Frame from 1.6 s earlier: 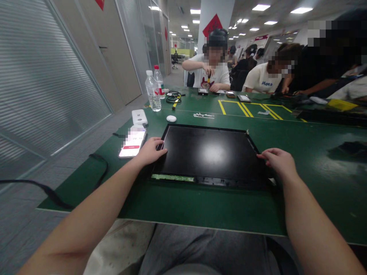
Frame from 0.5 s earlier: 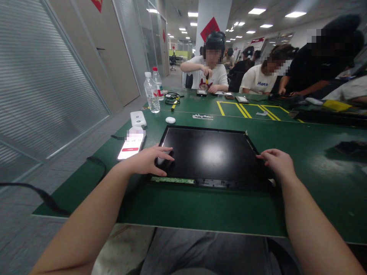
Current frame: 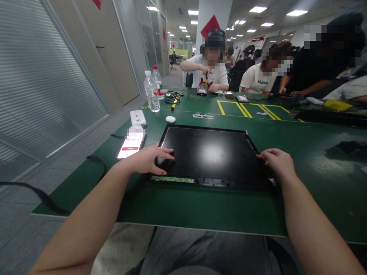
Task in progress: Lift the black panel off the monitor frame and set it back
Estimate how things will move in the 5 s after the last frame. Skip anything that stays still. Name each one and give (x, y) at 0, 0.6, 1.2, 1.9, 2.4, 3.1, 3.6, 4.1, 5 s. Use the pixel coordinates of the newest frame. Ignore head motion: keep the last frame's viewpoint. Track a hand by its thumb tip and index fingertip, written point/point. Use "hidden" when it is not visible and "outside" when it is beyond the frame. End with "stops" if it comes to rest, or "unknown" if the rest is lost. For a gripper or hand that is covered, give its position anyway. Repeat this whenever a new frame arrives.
left hand: (166, 174)/(174, 160) (163, 149)/(164, 145) (160, 150)/(165, 147) (161, 150)/(165, 146) (159, 148)/(159, 143) (160, 145)/(164, 143) (161, 142)/(161, 134) (165, 142)/(157, 131) (164, 143)/(164, 135)

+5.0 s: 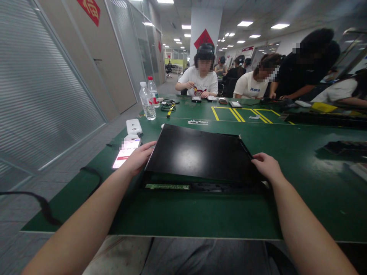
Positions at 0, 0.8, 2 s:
black display panel: (200, 152) (201, 151) (206, 142)
left hand: (160, 151)/(160, 142) (156, 146)/(160, 142) (150, 142)/(154, 132)
right hand: (253, 161)/(252, 159) (252, 160)/(252, 158) (269, 144)/(260, 146)

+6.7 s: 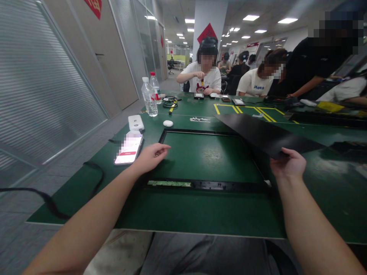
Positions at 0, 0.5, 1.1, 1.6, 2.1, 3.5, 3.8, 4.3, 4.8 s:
black display panel: (267, 134) (229, 134) (204, 143) (192, 140) (193, 142) (202, 151) stops
left hand: (168, 153)/(171, 150) (146, 131)/(157, 134) (148, 138)/(150, 134) (145, 135)/(148, 130) (151, 139)/(154, 127) (163, 147)/(164, 138) (164, 148)/(166, 139) stops
right hand: (282, 150)/(287, 145) (284, 150)/(280, 139) (258, 153)/(253, 146) (251, 157)/(246, 150) (256, 154)/(253, 147) (260, 155)/(257, 153) (259, 156)/(256, 155) stops

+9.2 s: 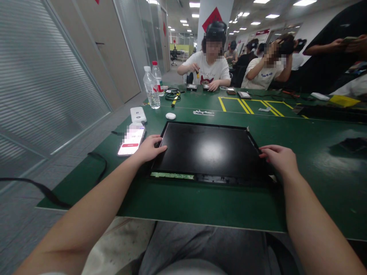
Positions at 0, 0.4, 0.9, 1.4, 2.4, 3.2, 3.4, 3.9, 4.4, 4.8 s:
left hand: (167, 147)/(165, 142) (170, 151)/(168, 139) (168, 166)/(172, 147) (165, 170)/(175, 151) (165, 169)/(174, 150) (167, 150)/(169, 144) (163, 149)/(169, 143) (159, 150)/(169, 143) (160, 148)/(169, 142) (160, 145)/(161, 141)

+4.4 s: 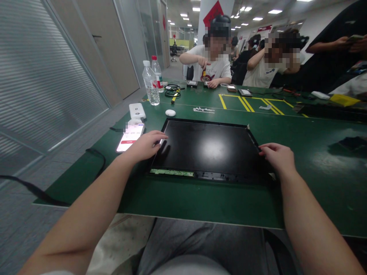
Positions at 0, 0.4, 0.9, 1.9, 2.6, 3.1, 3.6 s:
left hand: (160, 145)/(168, 139) (159, 142)/(160, 139) (159, 143)/(162, 141) unknown

